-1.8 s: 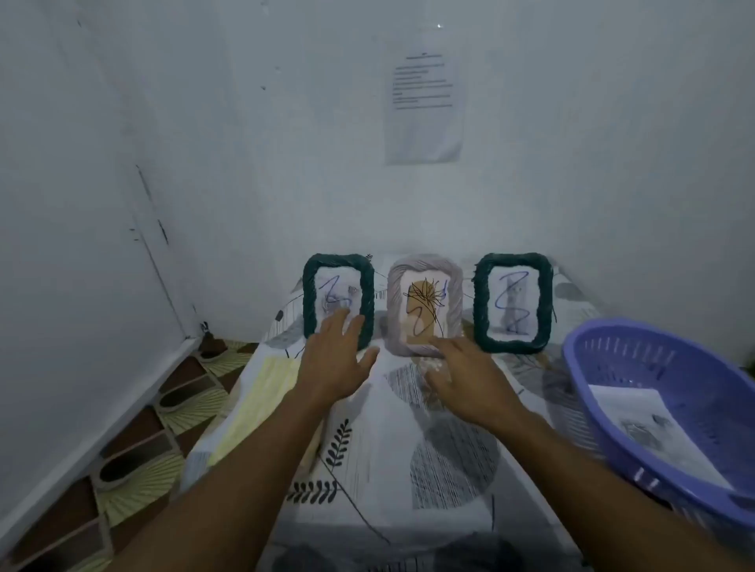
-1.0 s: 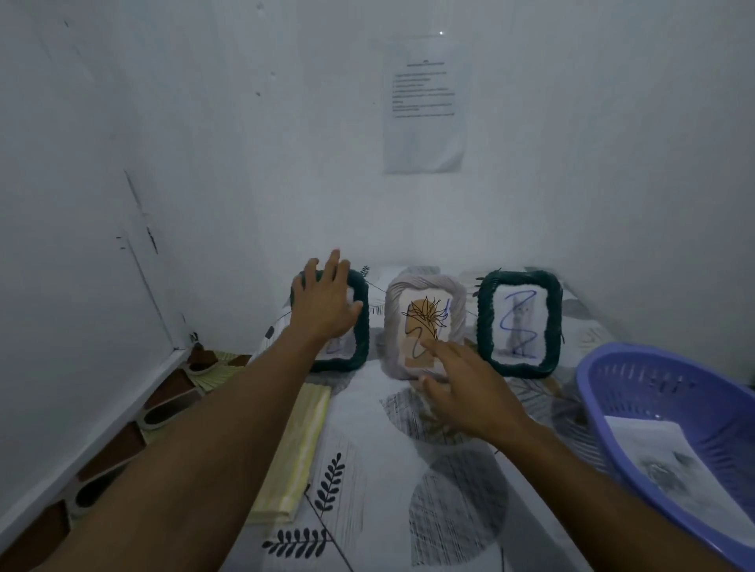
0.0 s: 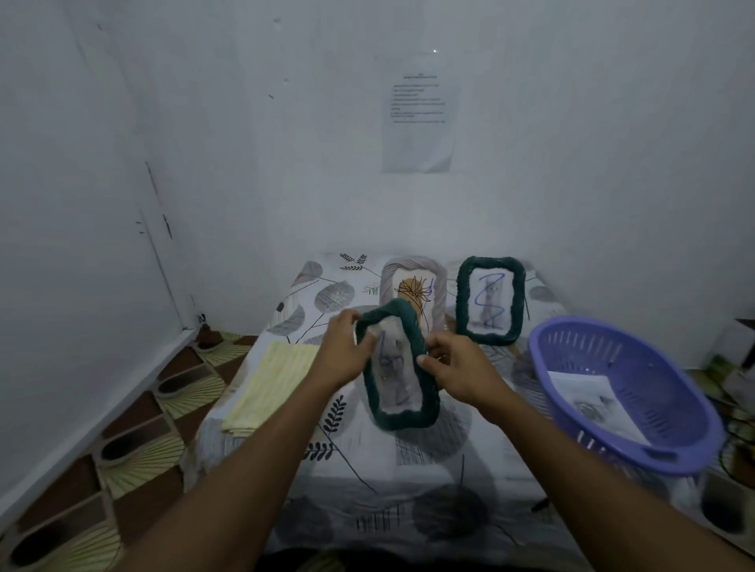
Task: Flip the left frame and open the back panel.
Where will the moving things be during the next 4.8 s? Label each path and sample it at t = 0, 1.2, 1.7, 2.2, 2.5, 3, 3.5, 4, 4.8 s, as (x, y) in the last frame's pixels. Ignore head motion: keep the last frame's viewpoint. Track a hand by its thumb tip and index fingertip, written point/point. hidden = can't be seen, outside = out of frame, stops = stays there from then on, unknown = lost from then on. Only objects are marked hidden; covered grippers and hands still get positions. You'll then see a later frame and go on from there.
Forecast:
green woven picture frame: (396, 364) (428, 397) (432, 401) (433, 391) (424, 374) (432, 371) (430, 375) (430, 376) (437, 397)
brown cardboard back panel: hidden (428, 396) (432, 400) (433, 390) (424, 372) (432, 370) (431, 374) (431, 375) (437, 393)
left hand: (377, 330)/(367, 320) (398, 348)/(405, 348) (406, 346)/(415, 346) (405, 365)/(412, 359) (393, 352)/(398, 344) (408, 397)/(410, 359) (416, 412)/(409, 353) (400, 409)/(408, 356) (405, 379)/(403, 378)
right hand: (420, 356)/(416, 357) (455, 364)/(449, 353) (455, 351)/(454, 355) (462, 345)/(459, 346) (449, 378)/(445, 366) (456, 391)/(455, 361) (455, 417)/(454, 363) (463, 415)/(461, 369) (480, 389)/(473, 391)

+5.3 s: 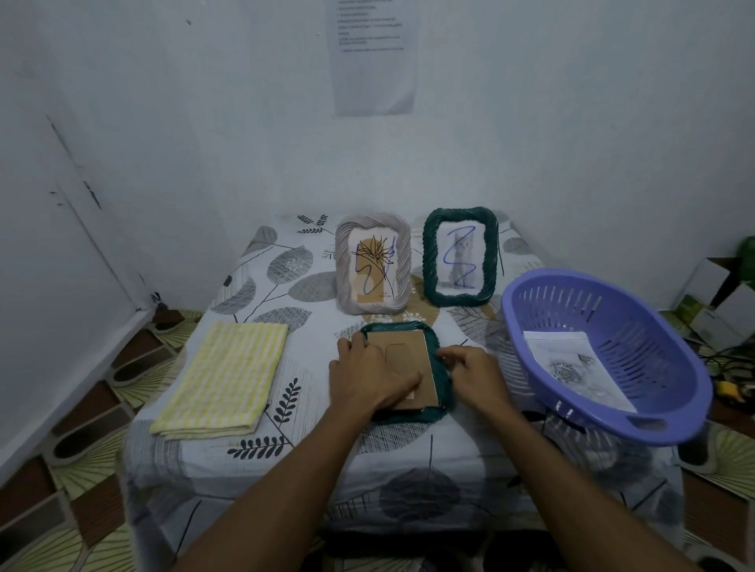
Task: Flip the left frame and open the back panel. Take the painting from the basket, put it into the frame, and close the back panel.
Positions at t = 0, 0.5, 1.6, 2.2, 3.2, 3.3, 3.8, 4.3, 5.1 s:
brown cardboard back panel: (405, 368) (398, 362) (326, 363) (309, 364) stops
paper print with gray picture: hidden hidden (396, 368) (399, 369) (393, 366) (392, 363) (415, 351) (503, 389) (506, 414)
purple plastic basket: (605, 355) (605, 355) (605, 355) (605, 355) (605, 355) (605, 355) (605, 355) (615, 349) (589, 356)
left hand: (420, 370)/(379, 363) (415, 361)/(374, 356) (329, 369)/(299, 358) (375, 341)/(358, 366) (383, 366)/(367, 362) (378, 361)/(367, 365) (392, 336)/(390, 329) (481, 378)/(484, 368) (488, 334)/(496, 348)
right hand: (461, 365)/(439, 351) (459, 365)/(433, 352) (444, 369)/(426, 357) (444, 367)/(429, 358) (441, 368)/(429, 355) (440, 366)/(430, 356) (486, 345)/(478, 321) (560, 351)/(565, 367) (541, 358)/(547, 387)

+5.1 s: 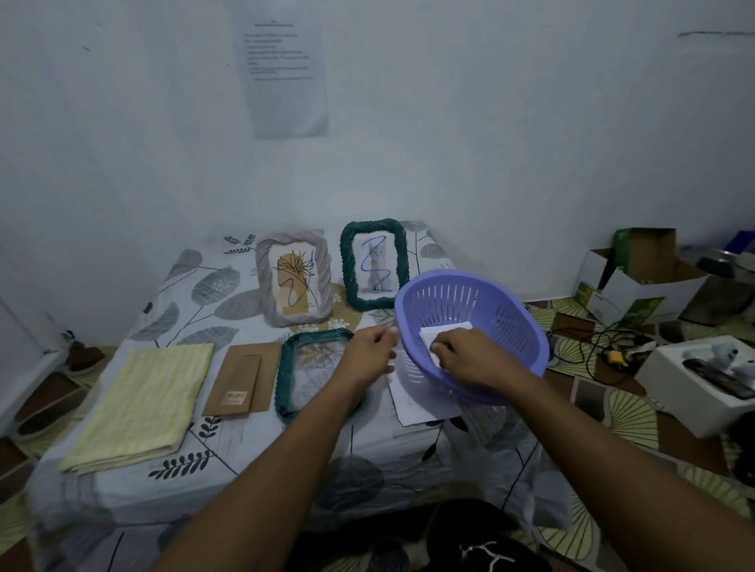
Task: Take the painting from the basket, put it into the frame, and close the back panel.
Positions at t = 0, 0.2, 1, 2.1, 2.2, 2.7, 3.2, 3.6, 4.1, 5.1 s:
brown cardboard back panel: (243, 379) (243, 379) (243, 379) (243, 379) (243, 379) (243, 379) (243, 379) (243, 379) (243, 379) (277, 340)
paper print with gray flower sketch: (446, 339) (448, 346) (434, 340) (341, 320) (320, 336) (301, 357) (292, 367) (289, 364) (285, 362) (275, 377)
left hand: (393, 328)/(402, 340) (408, 331)/(406, 334) (406, 330)/(406, 335) (334, 316)/(337, 309) (311, 330)/(304, 316) (300, 352)/(301, 341) (299, 370)/(294, 358) (296, 370)/(295, 358) (294, 362)/(291, 352) (279, 329)/(255, 329)
right hand: (436, 343)/(443, 367) (452, 351)/(467, 349) (449, 359)/(454, 351) (365, 316)/(367, 300) (353, 331)/(354, 319) (340, 346)/(340, 333) (336, 367)/(337, 354) (337, 363)/(340, 349) (335, 361)/(338, 346) (334, 341)/(332, 336)

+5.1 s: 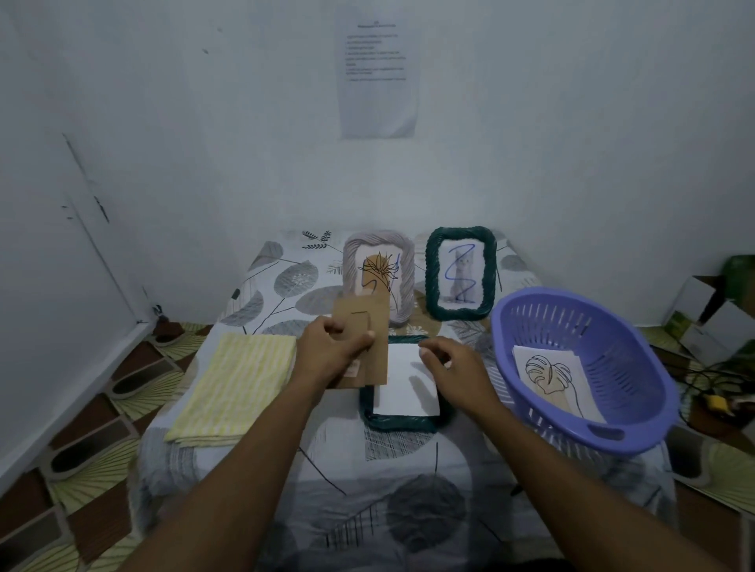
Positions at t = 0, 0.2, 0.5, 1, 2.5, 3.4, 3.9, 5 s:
brown cardboard back panel: (359, 341) (391, 348) (403, 365) (405, 380) (397, 385) stops
left hand: (372, 332)/(345, 328) (375, 332)/(377, 336) (379, 355)/(375, 336) (384, 374)/(378, 359) (363, 424)/(364, 403) (365, 422)/(370, 419) (367, 407)/(372, 390) (367, 404)/(372, 391)
right hand: (423, 351)/(419, 344) (426, 344)/(422, 340) (434, 363)/(433, 352) (433, 377)/(431, 370) (428, 390)/(422, 381) (430, 399)/(427, 380) (436, 423)/(438, 422) (442, 414)/(438, 414)

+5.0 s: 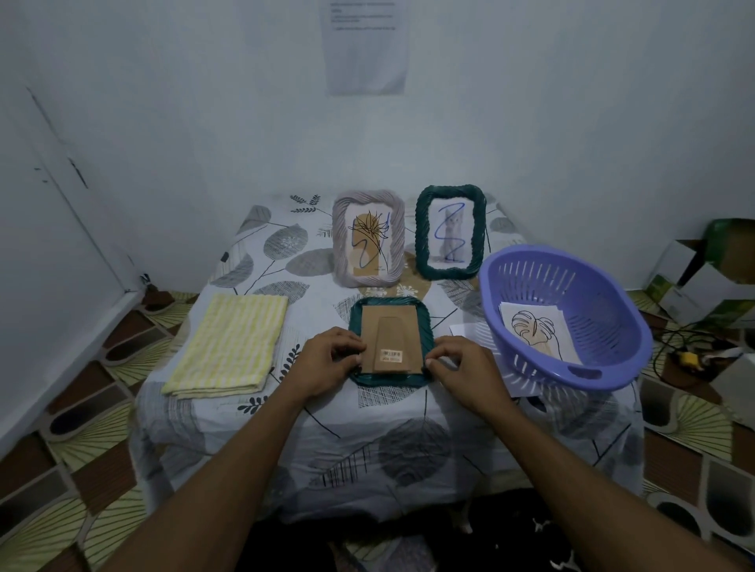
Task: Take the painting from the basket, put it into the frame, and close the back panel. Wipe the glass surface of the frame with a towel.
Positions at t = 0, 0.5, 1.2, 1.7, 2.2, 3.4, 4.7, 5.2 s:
green woven picture frame: (390, 341) (392, 344) (394, 347) (393, 347) (389, 344) (367, 314) (385, 317) (391, 316)
paper print with gray flower sketch: hidden hidden hidden hidden hidden (367, 313) (389, 315) (397, 314)
yellow checked towel: (230, 344) (230, 344) (230, 344) (230, 344) (230, 344) (230, 344) (329, 313) (338, 304)
left hand: (358, 355)/(363, 344) (371, 309)/(367, 295) (374, 313)/(369, 298) (375, 312)/(367, 291) (380, 322)/(379, 326) (310, 308)/(325, 308) (371, 309)/(376, 278) (380, 304)/(390, 276)
right hand: (430, 363)/(426, 363) (410, 308)/(409, 298) (409, 309)/(410, 300) (409, 308)/(410, 297) (440, 324)/(431, 308) (395, 309)/(398, 290) (405, 296)/(402, 275) (412, 295)/(408, 272)

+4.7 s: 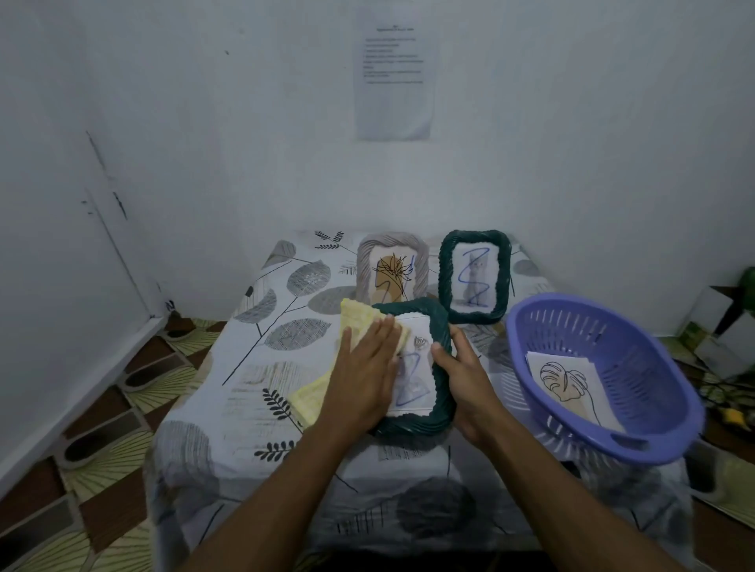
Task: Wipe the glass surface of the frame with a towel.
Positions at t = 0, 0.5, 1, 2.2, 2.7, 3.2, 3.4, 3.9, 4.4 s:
green woven picture frame: (408, 366) (415, 366) (424, 348) (418, 351) (424, 344) (409, 357) (414, 353) (402, 352) (394, 367)
paper print with gray flower sketch: (413, 364) (421, 364) (428, 336) (422, 349) (428, 342) (418, 357) (419, 347) (402, 349) (393, 363)
yellow checked towel: (352, 360) (362, 352) (378, 372) (373, 339) (375, 355) (372, 349) (375, 362) (267, 338) (245, 374)
left hand: (395, 357)/(400, 325) (405, 353)/(415, 324) (421, 399)/(440, 369) (399, 338)/(410, 309) (396, 361)/(413, 325) (401, 344)/(409, 313) (394, 369)/(412, 356) (283, 302)/(294, 297) (320, 374)/(314, 359)
right hand: (430, 345)/(427, 322) (437, 344)/(433, 321) (456, 330)/(451, 310) (448, 331)/(442, 310) (457, 327)/(452, 304) (439, 338)/(430, 316) (446, 334)/(438, 314) (438, 334)/(432, 312) (425, 343)/(419, 320)

